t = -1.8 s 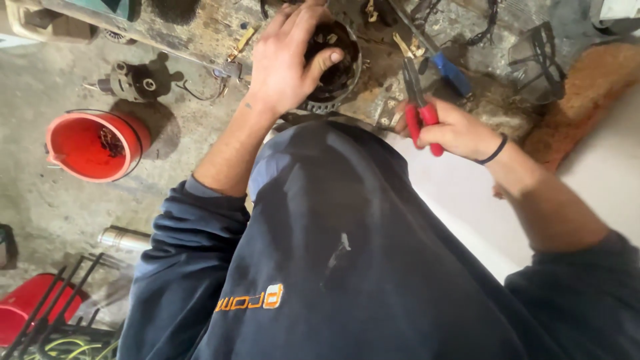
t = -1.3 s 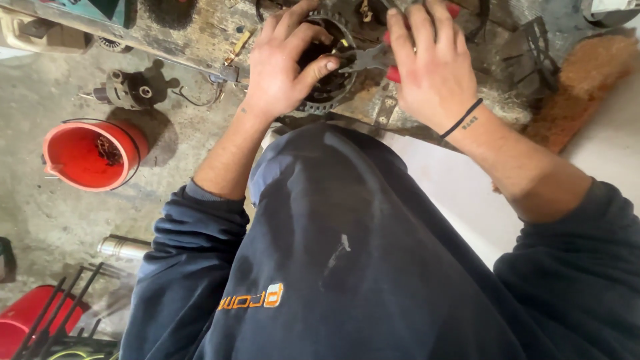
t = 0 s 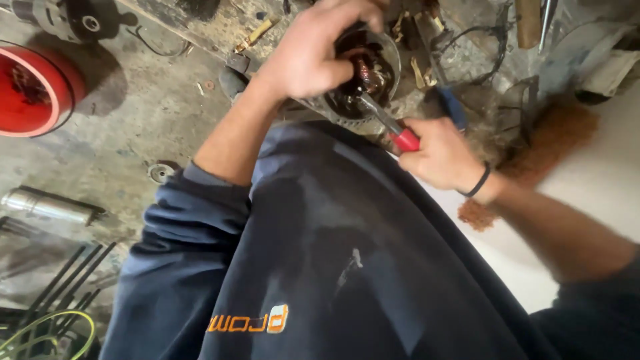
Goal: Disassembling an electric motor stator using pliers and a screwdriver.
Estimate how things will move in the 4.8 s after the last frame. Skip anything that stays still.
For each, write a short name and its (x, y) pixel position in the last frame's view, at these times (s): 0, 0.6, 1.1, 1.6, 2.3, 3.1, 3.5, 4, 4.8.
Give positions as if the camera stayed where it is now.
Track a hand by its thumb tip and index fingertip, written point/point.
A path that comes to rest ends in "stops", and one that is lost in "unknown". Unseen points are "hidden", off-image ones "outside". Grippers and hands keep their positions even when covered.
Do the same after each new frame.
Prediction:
round finned motor stator: (362, 76) (366, 68) (376, 63) (375, 73) (382, 83) (384, 63) (376, 73) (373, 87) (354, 55)
red-handled pliers: (390, 124) (393, 127) (397, 147) (394, 143) (406, 123) (409, 123) (413, 121) (402, 116) (347, 91)
copper winding bundle with paper ends: (363, 74) (361, 74) (362, 105) (362, 109) (380, 81) (380, 87) (377, 77) (385, 77) (312, 23)
left hand: (351, 65)/(370, 24) (343, 59)/outside (355, 65)/(365, 12) (356, 66)/(365, 16) (356, 67)/(359, 38) (365, 59)/(379, 4) (358, 62)/(355, 31) (358, 64)/(350, 47) (341, 66)/(331, 23)
right hand: (405, 155)/(403, 146) (407, 154)/(410, 135) (408, 164)/(397, 139) (400, 149)/(388, 129) (419, 136)/(444, 97) (412, 137)/(411, 123) (409, 143)/(402, 113) (413, 123)/(424, 88) (376, 143)/(330, 110)

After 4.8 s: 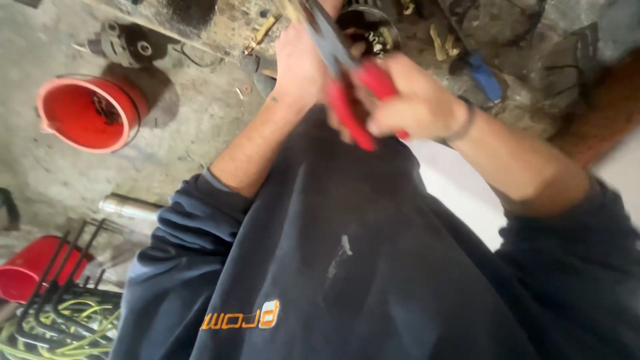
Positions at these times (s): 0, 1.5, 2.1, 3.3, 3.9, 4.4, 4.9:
round finned motor stator: (368, 32) (390, 49) (399, 61) (370, 20) (358, 17) (366, 21) hidden
red-handled pliers: (346, 76) (464, 89) (515, 79) (420, 124) (400, 81) (396, 69) (398, 74)
copper winding bundle with paper ends: (298, 10) (408, 5) (408, 5) (408, 5) (408, 5) (408, 5) (387, 3)
left hand: (354, 46)/(342, 1) (407, 111)/(335, 45) (380, 118)/(406, 8) (385, 28)/outside outside outside unknown
right hand: (380, 128)/(332, 98) (444, 133)/(441, 80) (503, 113)/(502, 53) (408, 154)/(413, 116) (410, 106)/(435, 53) (407, 85)/(431, 44) (410, 103)/(417, 88)

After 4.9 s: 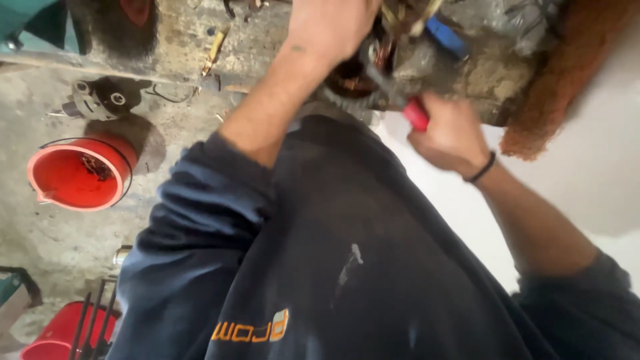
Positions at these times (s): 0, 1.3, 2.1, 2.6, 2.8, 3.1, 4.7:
round finned motor stator: hidden (373, 92) (355, 82) (378, 83) (388, 83) (398, 62) hidden
red-handled pliers: (400, 98) (420, 119) (394, 105) (403, 112) (418, 116) stops
copper winding bundle with paper ends: (386, 42) (401, 60) (375, 82) (398, 64) (411, 56) (416, 38) (417, 58)
right hand: (417, 125)/(421, 109) (424, 124)/(411, 107) (399, 116)/(429, 79) (421, 129)/(420, 112) (433, 136)/(420, 118) (434, 128)/(414, 104) (436, 132)/(425, 109)

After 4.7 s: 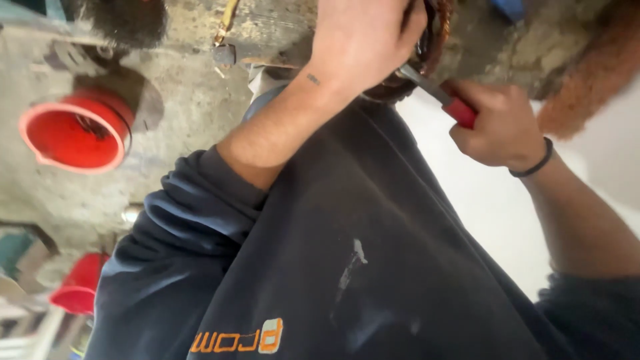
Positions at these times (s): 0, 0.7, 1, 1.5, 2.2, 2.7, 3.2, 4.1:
round finned motor stator: hidden (417, 48) (445, 21) outside outside outside outside outside
red-handled pliers: (442, 98) (480, 92) (528, 60) (466, 105) (457, 45) outside outside (458, 8)
blue-handled screwdriver: (506, 8) (506, 8) (506, 8) (506, 8) (506, 8) (506, 8) (506, 8) outside
copper winding bundle with paper ends: (438, 36) (532, 18) outside (537, 42) outside hidden hidden outside
right hand: (457, 116)/(445, 90) (485, 108)/(472, 95) (512, 95)/(516, 58) (454, 129)/(446, 111) (492, 85)/(434, 37) (497, 52)/(478, 1) (467, 19)/outside outside

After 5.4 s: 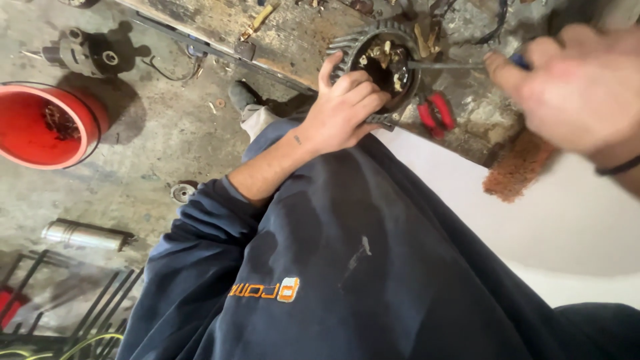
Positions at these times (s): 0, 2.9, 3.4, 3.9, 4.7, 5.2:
round finned motor stator: (380, 68) hidden (364, 53) (368, 67) (373, 106) (366, 95)
red-handled pliers: (432, 108) (432, 108) (432, 108) (432, 108) (432, 108) (410, 124)
blue-handled screwdriver: (495, 65) (367, 146) (364, 141) (421, 147) (434, 107) (429, 100)
right hand: (539, 87)/(495, 53) (365, 168)/(373, 171) (364, 162)/(371, 160) (413, 163)/(418, 166) (437, 120)/(451, 106) (403, 139)/(424, 114)

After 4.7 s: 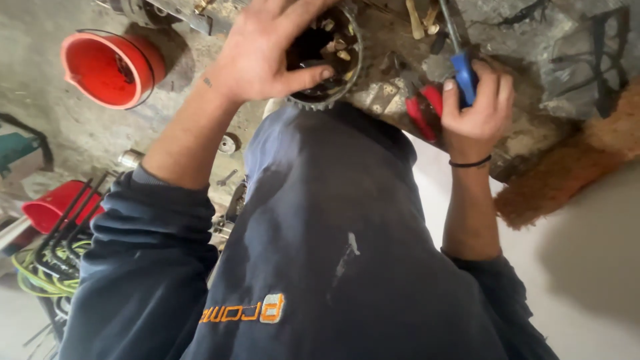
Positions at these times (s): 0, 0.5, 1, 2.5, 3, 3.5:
round finned motor stator: (322, 56) (310, 39) (308, 48) hidden hidden hidden
red-handled pliers: (420, 100) (411, 85) (402, 128) (366, 90) (355, 92) (376, 88)
blue-handled screwdriver: (460, 62) (458, 48) stops
left hand: (323, 71)/outside (302, 16)/outside (313, 6)/outside unknown
right hand: (452, 84)/(477, 65) (399, 104)/(429, 73) (371, 154)/(379, 118) (377, 131)/(391, 68) (367, 125)/(377, 86) (371, 128)/(369, 102)

